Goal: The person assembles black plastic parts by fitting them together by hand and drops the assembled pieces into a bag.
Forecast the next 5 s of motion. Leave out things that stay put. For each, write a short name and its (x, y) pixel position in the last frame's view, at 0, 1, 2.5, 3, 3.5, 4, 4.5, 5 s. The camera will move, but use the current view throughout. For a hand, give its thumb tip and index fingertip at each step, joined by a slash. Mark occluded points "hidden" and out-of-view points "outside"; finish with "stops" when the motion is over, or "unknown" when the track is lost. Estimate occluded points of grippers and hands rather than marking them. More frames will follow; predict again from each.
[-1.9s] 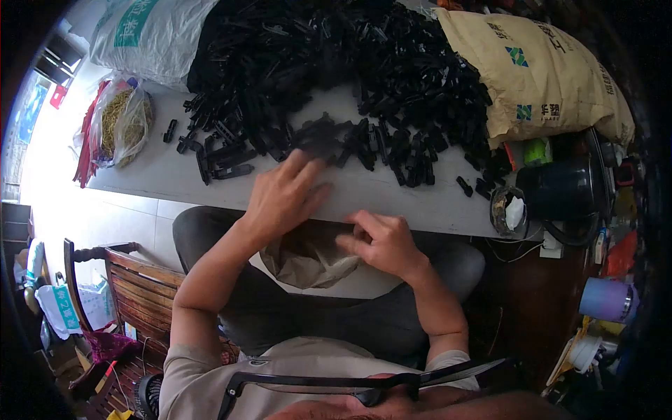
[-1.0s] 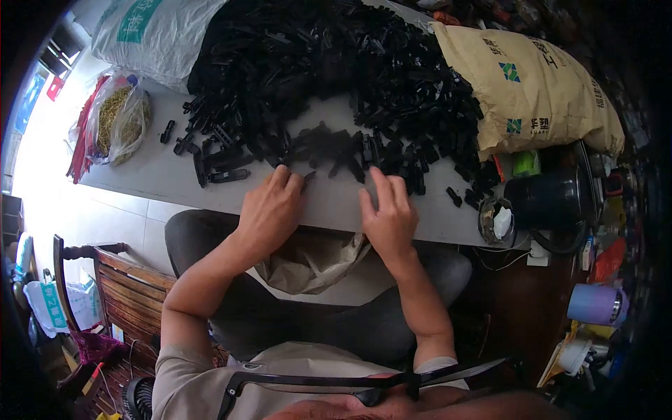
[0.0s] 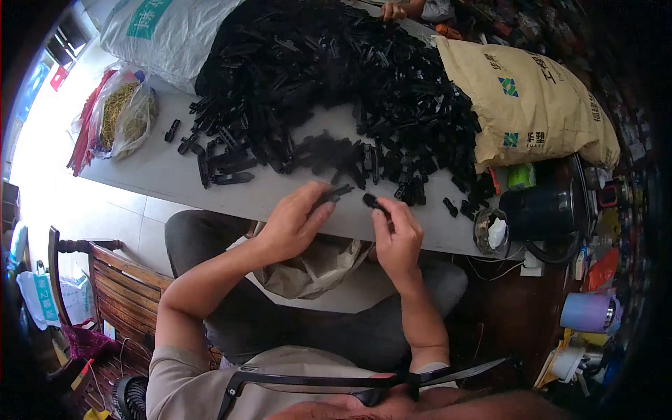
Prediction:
long black plastic part: (334, 194) (349, 233) hidden hidden hidden hidden hidden hidden
short black plastic part: (376, 205) (353, 244) hidden hidden hidden hidden hidden hidden
long black plastic part: hidden hidden (343, 187) (344, 181) (325, 180) (344, 199) (357, 222) (350, 236)
short black plastic part: hidden hidden (368, 189) (354, 200) (354, 195) (348, 224) (353, 233) (359, 244)
left hand: (330, 205)/(330, 189) (337, 256)/(346, 227) (333, 216)/(341, 204) (338, 214)/(354, 188) (321, 192)/(324, 176) (327, 209)/(335, 195) (342, 247)/(350, 217) (335, 258)/(346, 232)
right hand: (377, 210)/(381, 200) (356, 242)/(367, 221) (368, 201)/(372, 190) (358, 225)/(363, 216) (341, 224)/(348, 204) (354, 233)/(355, 222) (357, 239)/(359, 231) (350, 251)/(361, 229)

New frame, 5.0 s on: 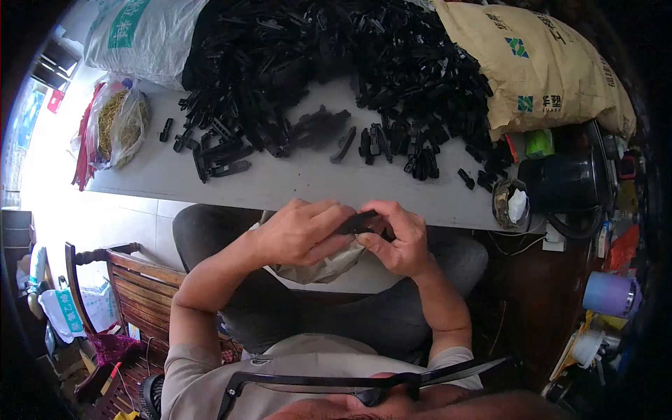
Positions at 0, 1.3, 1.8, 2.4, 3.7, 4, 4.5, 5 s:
open brown paper sack: (315, 268) (318, 250) (318, 246) (340, 246) (329, 250) (323, 254) (347, 263) (351, 262)
long black plastic part: (344, 145) (342, 142) (330, 147) (335, 160) hidden hidden hidden hidden
left hand: (341, 244)/(351, 214) (323, 178)/(338, 157) (328, 179)/(326, 163) (326, 177)/(326, 160) (331, 309)/(327, 301) (336, 308)/(328, 302) (319, 253)/(318, 241) (308, 241)/(311, 218)
right hand: (355, 235)/(366, 210) (329, 283)/(323, 272) (328, 282)/(319, 257) (299, 284)/(312, 264) (344, 205)/(347, 189) (355, 184)/(360, 168) (418, 227)/(410, 220) (420, 235)/(411, 227)

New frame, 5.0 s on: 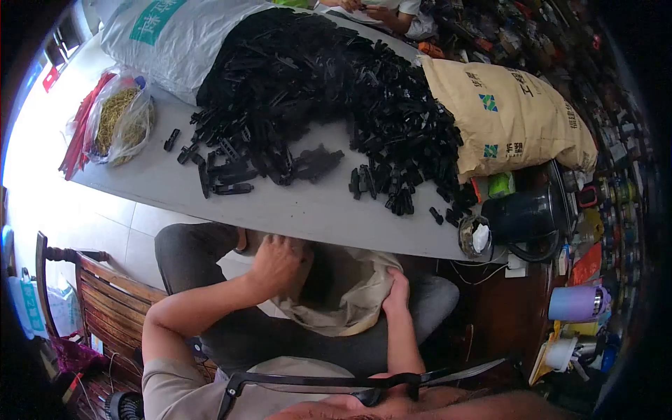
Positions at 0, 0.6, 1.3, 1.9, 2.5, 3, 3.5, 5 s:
long black plastic part: hidden hidden hidden hidden (354, 210) (351, 209) (358, 225) (347, 243)
short black plastic part: (436, 215) (436, 215) (436, 215) (436, 215) (437, 207) (362, 228) (355, 236) (362, 249)
left hand: (293, 266)/(296, 245) (302, 243)/(297, 228) (295, 288)/(296, 278) (312, 292)/(307, 283) (346, 223)/(346, 212) (336, 217)/(344, 206) (344, 228)/(351, 220) (344, 257)/(350, 236)
right hand: (393, 265)/(384, 259) (345, 290)/(355, 273) (315, 308)/(323, 302) (335, 292)/(343, 290) (431, 208)/(436, 205) (366, 229)/(364, 218) (363, 238)/(363, 232) (356, 253)/(366, 238)

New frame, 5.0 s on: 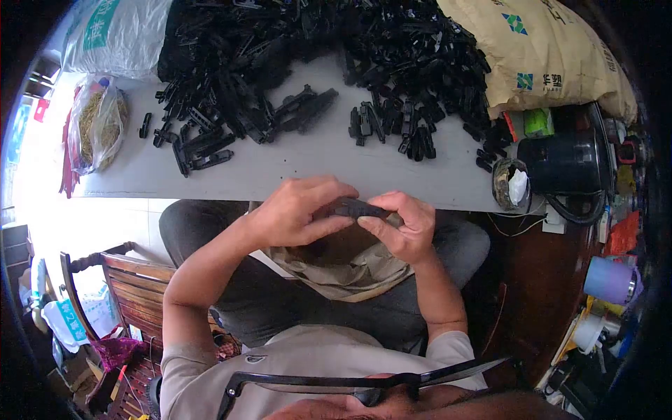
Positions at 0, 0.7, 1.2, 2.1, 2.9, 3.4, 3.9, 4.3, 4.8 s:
long black plastic part: (318, 105) (312, 106) (323, 140) (340, 159) (357, 205) (352, 218) (343, 229) hidden hidden
short black plastic part: hidden (409, 148) (410, 164) (391, 176) (357, 216) (369, 220) (352, 229) hidden hidden
long black plastic part: hidden hidden (289, 134) (290, 132) (290, 132) (290, 132) (290, 132) (303, 135) (337, 162)
short black plastic part: hidden hidden hidden (411, 149) (411, 149) (411, 149) (411, 149) (411, 150) (401, 159)
left hand: (345, 225)/(351, 197) (312, 143)/(313, 123) (316, 160)/(310, 151) (327, 168)/(341, 166) (344, 229)/(351, 198) (348, 235)/(356, 207) (334, 200)/(328, 175) (296, 153)/(293, 134) (327, 182)/(331, 156)
right hand: (360, 218)/(371, 198) (394, 163)/(406, 146) (401, 163)/(413, 154) (395, 183)/(400, 175) (363, 215)/(373, 190) (359, 228)/(369, 208) (360, 234)/(364, 218) (400, 170)/(415, 155) (407, 166)/(403, 149)

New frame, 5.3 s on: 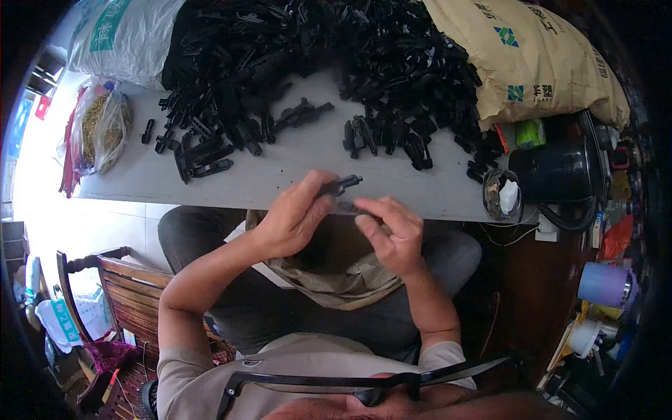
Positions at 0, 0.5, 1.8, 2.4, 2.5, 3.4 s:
long black plastic part: (341, 185) (350, 207) hidden hidden hidden hidden
long black plastic part: hidden hidden (258, 144) (295, 157) (303, 159) (326, 186)
short black plastic part: hidden hidden (418, 159) (389, 171) (383, 171) (366, 203)
left hand: (328, 197)/(334, 179) (335, 231)/(344, 198) (277, 166)/(266, 160) (296, 197)/(297, 187) (296, 195)/(299, 186) (315, 199)/(318, 180)
right hand: (359, 217)/(361, 205) (351, 225)/(355, 215) (410, 171)/(418, 159) (394, 177)/(400, 165) (389, 179)/(396, 165) (362, 211)/(366, 201)

